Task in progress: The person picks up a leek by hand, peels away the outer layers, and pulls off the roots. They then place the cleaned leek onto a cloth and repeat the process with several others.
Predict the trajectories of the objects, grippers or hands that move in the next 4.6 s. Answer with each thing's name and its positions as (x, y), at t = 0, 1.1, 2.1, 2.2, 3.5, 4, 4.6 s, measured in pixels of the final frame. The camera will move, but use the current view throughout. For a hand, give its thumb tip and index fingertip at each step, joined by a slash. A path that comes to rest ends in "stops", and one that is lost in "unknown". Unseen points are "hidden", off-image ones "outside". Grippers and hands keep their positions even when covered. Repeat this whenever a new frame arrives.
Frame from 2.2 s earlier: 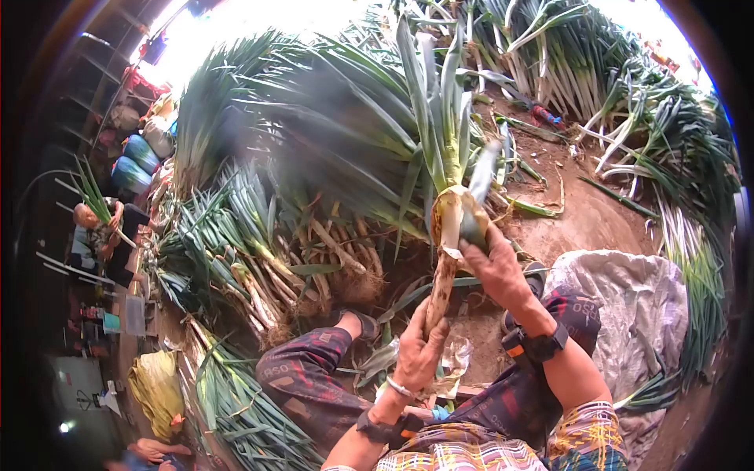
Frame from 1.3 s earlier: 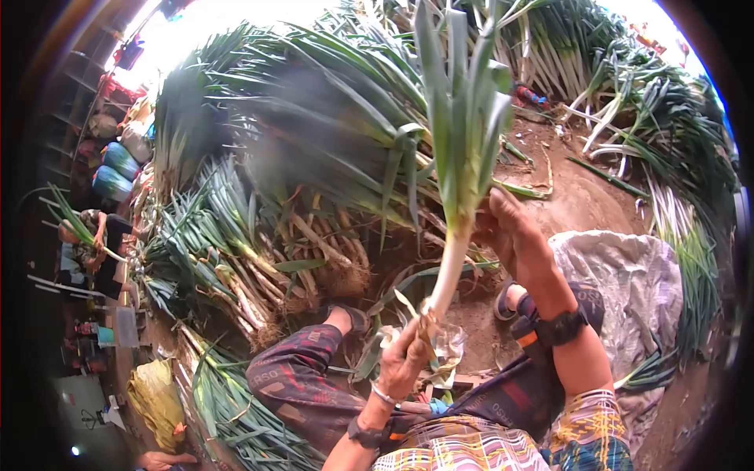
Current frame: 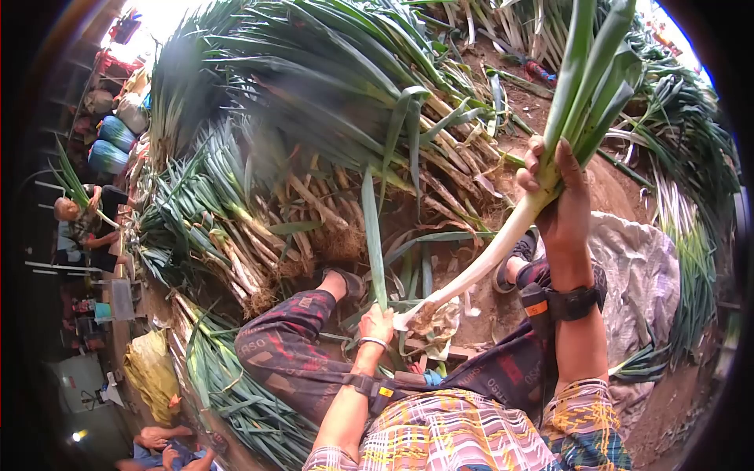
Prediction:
leek with long white stalk: (536, 200) (578, 188) (531, 194) (532, 194) (532, 193) (564, 194) (494, 201)
left hand: (391, 309)/(380, 310) (330, 314)/(341, 325) (443, 281)/(450, 273) (424, 279)/(440, 282) (457, 316)/(451, 306) (328, 327)/(319, 314) (446, 310)/(447, 291)
right hand: (561, 145)/(546, 135) (613, 143)/(606, 147) (568, 148)/(544, 146) (572, 148)/(549, 145) (558, 148)/(531, 145) (594, 146)/(587, 149) (504, 160)/(496, 140)

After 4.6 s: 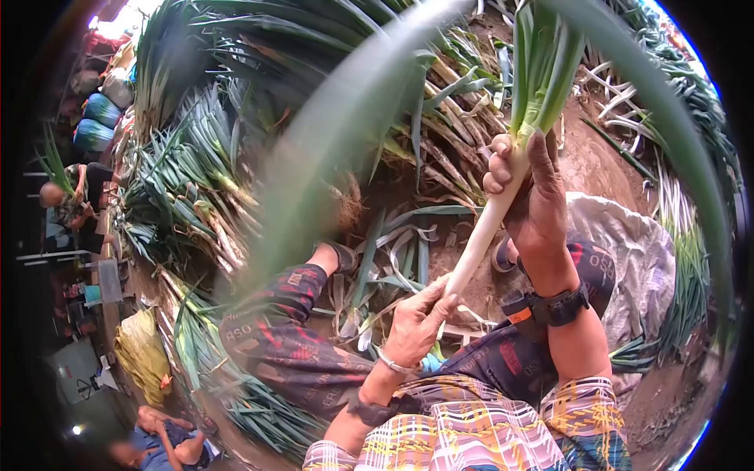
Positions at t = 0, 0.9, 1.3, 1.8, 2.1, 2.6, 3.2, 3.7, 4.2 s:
leek with long white stalk: (510, 179) (509, 179) (543, 172) (573, 177) (644, 183) (676, 309) (641, 280) stops
left hand: (455, 299)/(456, 276) (446, 296)/(435, 290) (376, 325)/(358, 319) (403, 340)/(388, 297) (273, 336)/(278, 321) (250, 363)/(252, 344) (399, 175)/(398, 166) (399, 149)/(402, 153) (415, 192)/(422, 194)
right hand: (541, 137)/(529, 112) (535, 138)/(529, 112) (570, 132)/(560, 121) (608, 143)/(593, 135) (685, 163)/(676, 155) (702, 311)/(700, 302) (578, 146)/(562, 128) (570, 126)/(555, 117) (521, 158)/(499, 139)

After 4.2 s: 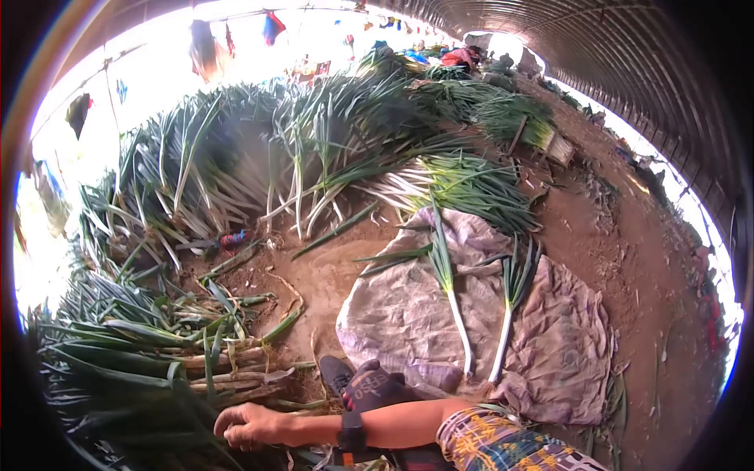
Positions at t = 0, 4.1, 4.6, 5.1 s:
slender leek with long white stalk: hidden hidden (247, 399) (253, 432)

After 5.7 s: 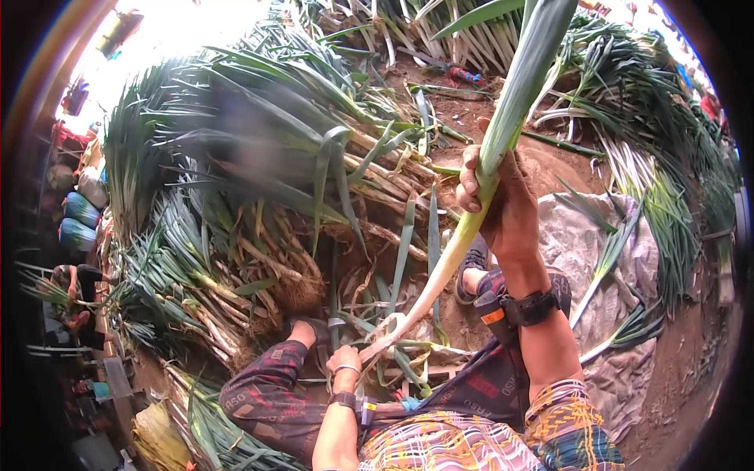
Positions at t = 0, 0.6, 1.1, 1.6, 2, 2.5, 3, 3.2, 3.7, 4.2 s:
slender leek with long white stalk: (474, 214) (455, 232) (445, 234) (452, 227) (433, 234) (452, 219) (467, 221) (475, 232) (452, 214) (462, 204)
left hand: (359, 349)/(352, 347) (436, 297)/(425, 268) (410, 280)/(408, 265) (303, 330)/(326, 324) (431, 284)/(420, 275) (372, 296)/(360, 275) (412, 303)/(409, 290) (394, 297)/(401, 291) (362, 293)/(373, 298) (314, 389)/(330, 403)
right hand: (509, 151)/(487, 136) (482, 161)/(444, 140) (472, 167)/(432, 147) (456, 161)/(443, 146) (419, 182)/(426, 172) (476, 155)/(461, 137) (513, 150)/(470, 123) (546, 164)/(479, 124) (458, 160)/(426, 164) (479, 134)/(459, 138)

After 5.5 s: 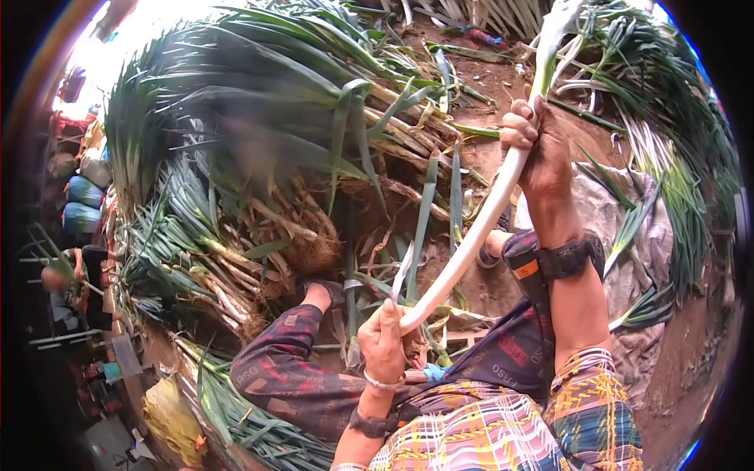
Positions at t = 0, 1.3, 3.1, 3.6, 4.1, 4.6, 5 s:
slender leek with long white stalk: (521, 151) (522, 111) hidden hidden hidden hidden hidden
thick leek with broad green leaves: hidden hidden hidden hidden hidden (334, 160) (373, 175)
left hand: (389, 307)/(409, 310) (440, 310)/(441, 305) unknown
right hand: (542, 101)/(529, 101) (522, 111)/(546, 90) unknown

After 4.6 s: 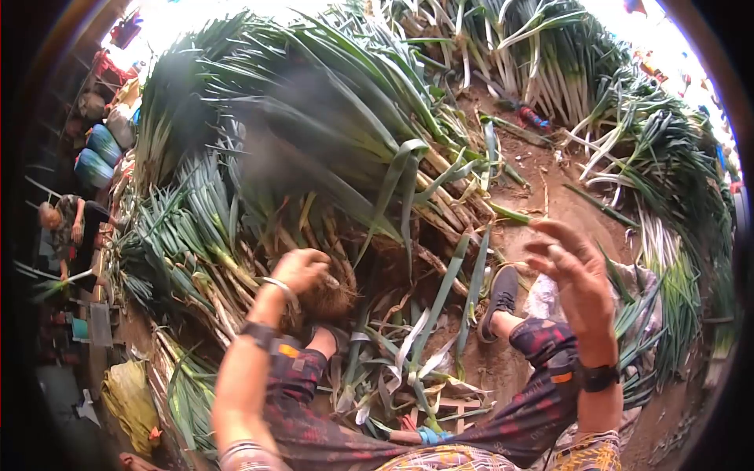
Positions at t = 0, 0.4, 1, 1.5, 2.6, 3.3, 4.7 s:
thick leek with broad green leaves: (383, 226) (404, 239) (340, 302) (443, 291) (506, 255) (497, 283) (478, 283)
left hand: (327, 270)/(329, 264) (420, 242)/(406, 252) (335, 307)/(354, 305) (413, 312)/(430, 312) (405, 363)/(395, 348) (481, 330)/(468, 316) (477, 318)/(458, 290)
right hand: (561, 252)/(550, 226) (528, 218)/(521, 210) (466, 258)/(453, 248) (426, 303)/(417, 278) (534, 239)/(523, 215) (510, 253)/(488, 249) (479, 291)/(485, 243)

